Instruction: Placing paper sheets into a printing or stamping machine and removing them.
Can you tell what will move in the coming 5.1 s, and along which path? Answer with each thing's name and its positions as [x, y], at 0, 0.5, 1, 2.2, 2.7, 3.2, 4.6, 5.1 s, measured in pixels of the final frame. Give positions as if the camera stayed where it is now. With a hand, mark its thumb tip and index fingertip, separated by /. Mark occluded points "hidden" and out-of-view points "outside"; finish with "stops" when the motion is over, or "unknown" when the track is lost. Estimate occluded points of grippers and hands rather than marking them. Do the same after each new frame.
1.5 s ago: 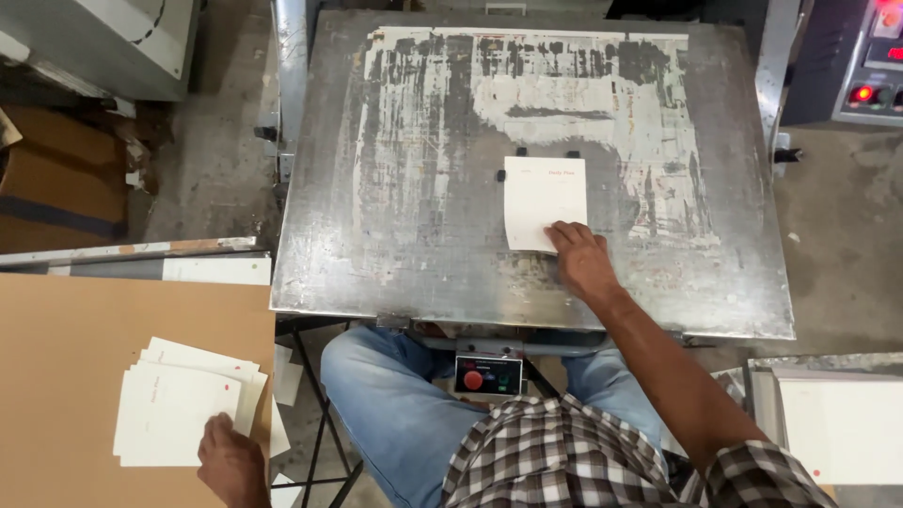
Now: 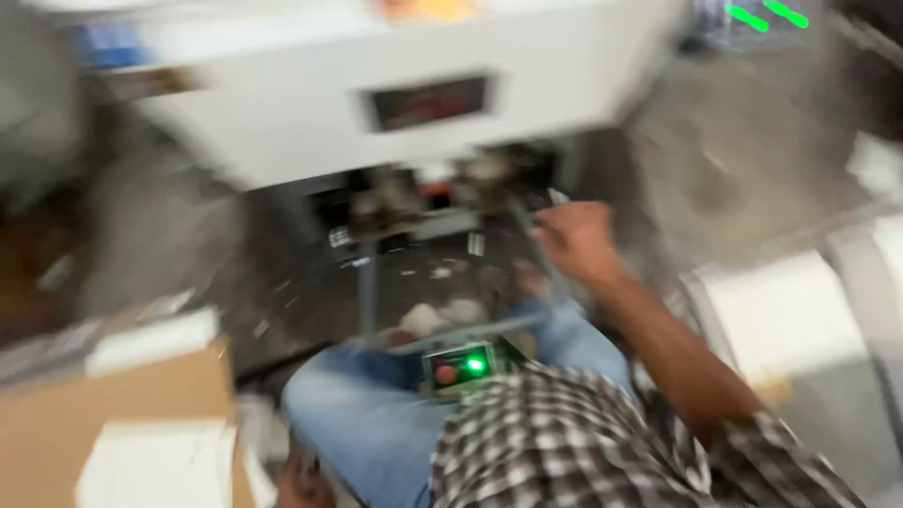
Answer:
white paper sheet: hidden hidden hidden [466, 239] [142, 478] outside [172, 495] [172, 495]
white paper sheet: [783, 317] [783, 317] [798, 317] [557, 207] [493, 195] [499, 196] hidden hidden
right hand: [544, 232]/[543, 216] [736, 344]/[794, 316] [743, 349]/[761, 327] [592, 250]/[578, 225] [524, 245]/[502, 221] [528, 254]/[512, 222] [556, 210]/[562, 184] [735, 346]/[795, 319]

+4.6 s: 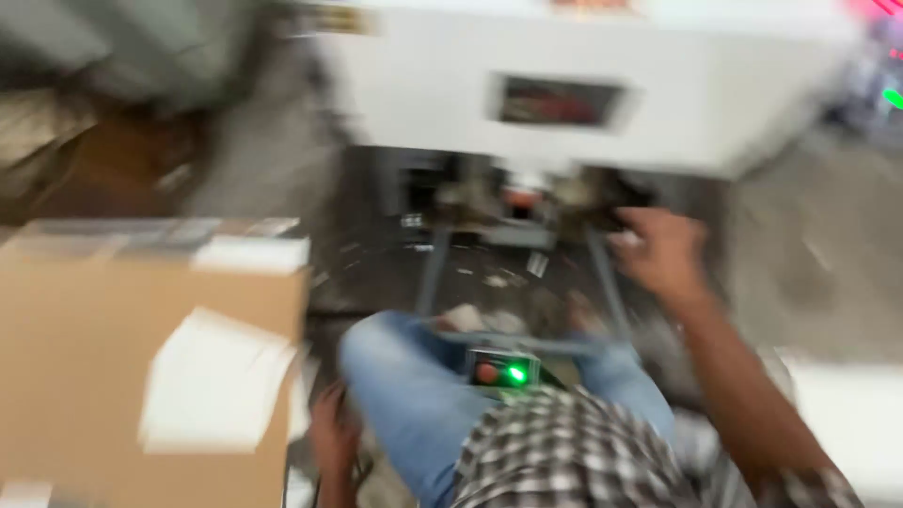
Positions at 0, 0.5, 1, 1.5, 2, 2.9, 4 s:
white paper sheet: hidden hidden hidden [559, 181] [539, 222] [175, 418] [196, 437]
white paper sheet: [849, 423] [849, 423] [869, 420] [877, 421] outside [557, 220] [556, 200]
right hand: [615, 236]/[625, 213] [776, 408]/[845, 393] [794, 437]/[822, 413] [802, 443]/[820, 420] [885, 419]/[878, 406] [579, 275]/[560, 247] [551, 223]/[564, 189]

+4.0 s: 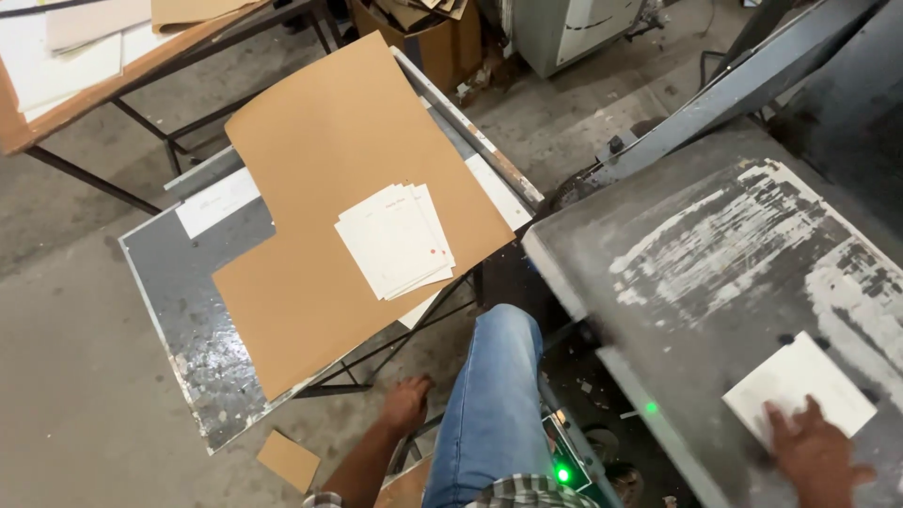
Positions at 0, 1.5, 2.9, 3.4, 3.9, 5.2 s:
white paper sheet: [799, 397] hidden outside [486, 254] [444, 241] [581, 296]
white paper sheet: hidden outside [870, 482] [844, 426] [801, 408] hidden
right hand: [768, 406]/[813, 398] outside outside/[805, 491] [776, 480]/[781, 443] [736, 455]/[773, 433] [833, 504]/[861, 500]

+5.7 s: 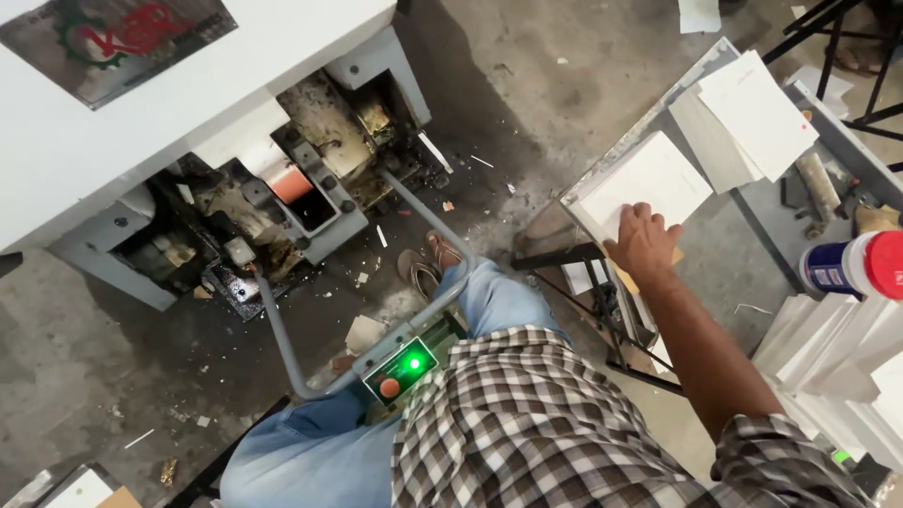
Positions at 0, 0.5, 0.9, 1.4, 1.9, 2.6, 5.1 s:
white paper sheet: hidden hidden [258, 158] [321, 233] [119, 441] outside hidden
white paper sheet: [645, 190] [650, 201] [659, 212] [656, 185] [340, 249] [309, 242] hidden
white paper sheet: hidden hidden hidden [610, 257] [610, 257] [610, 257] [655, 200]
right hand: [606, 247]/[629, 207] [619, 250]/[623, 214] [636, 254]/[636, 228] [654, 192]/[648, 206] [424, 270]/[388, 254] [394, 251]/[365, 245] [629, 246]/[635, 217]

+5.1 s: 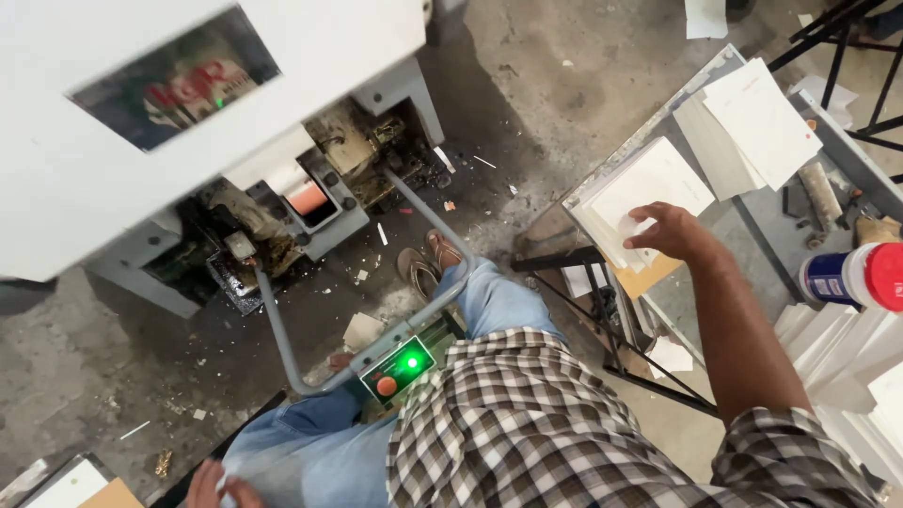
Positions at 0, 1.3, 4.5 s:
white paper sheet: [653, 198] [338, 240] hidden
white paper sheet: hidden [650, 221] [674, 195]
right hand: [628, 244]/[636, 215] [431, 248]/[399, 235] [642, 248]/[649, 204]

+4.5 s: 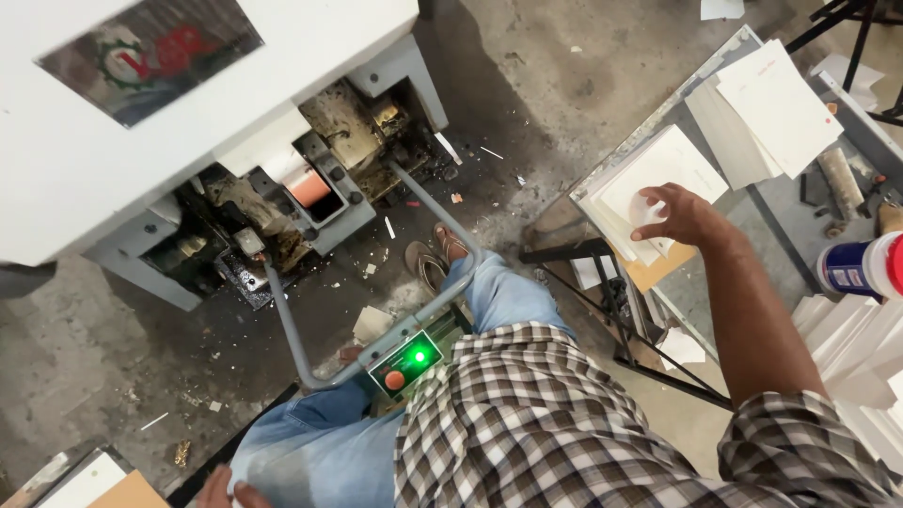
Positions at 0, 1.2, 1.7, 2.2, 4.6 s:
white paper sheet: hidden [264, 284] outside outside hidden
white paper sheet: [663, 186] [367, 196] [297, 220] [296, 230] hidden
white paper sheet: hidden [661, 211] [661, 211] [661, 211] [665, 192]
left hand: [233, 479]/[222, 473] [330, 305]/[334, 284] outside outside [220, 483]/[211, 476]
right hand: [634, 240]/[642, 196] [451, 204]/[423, 191] [388, 243]/[350, 228] [375, 264]/[351, 231] [635, 250]/[643, 211]

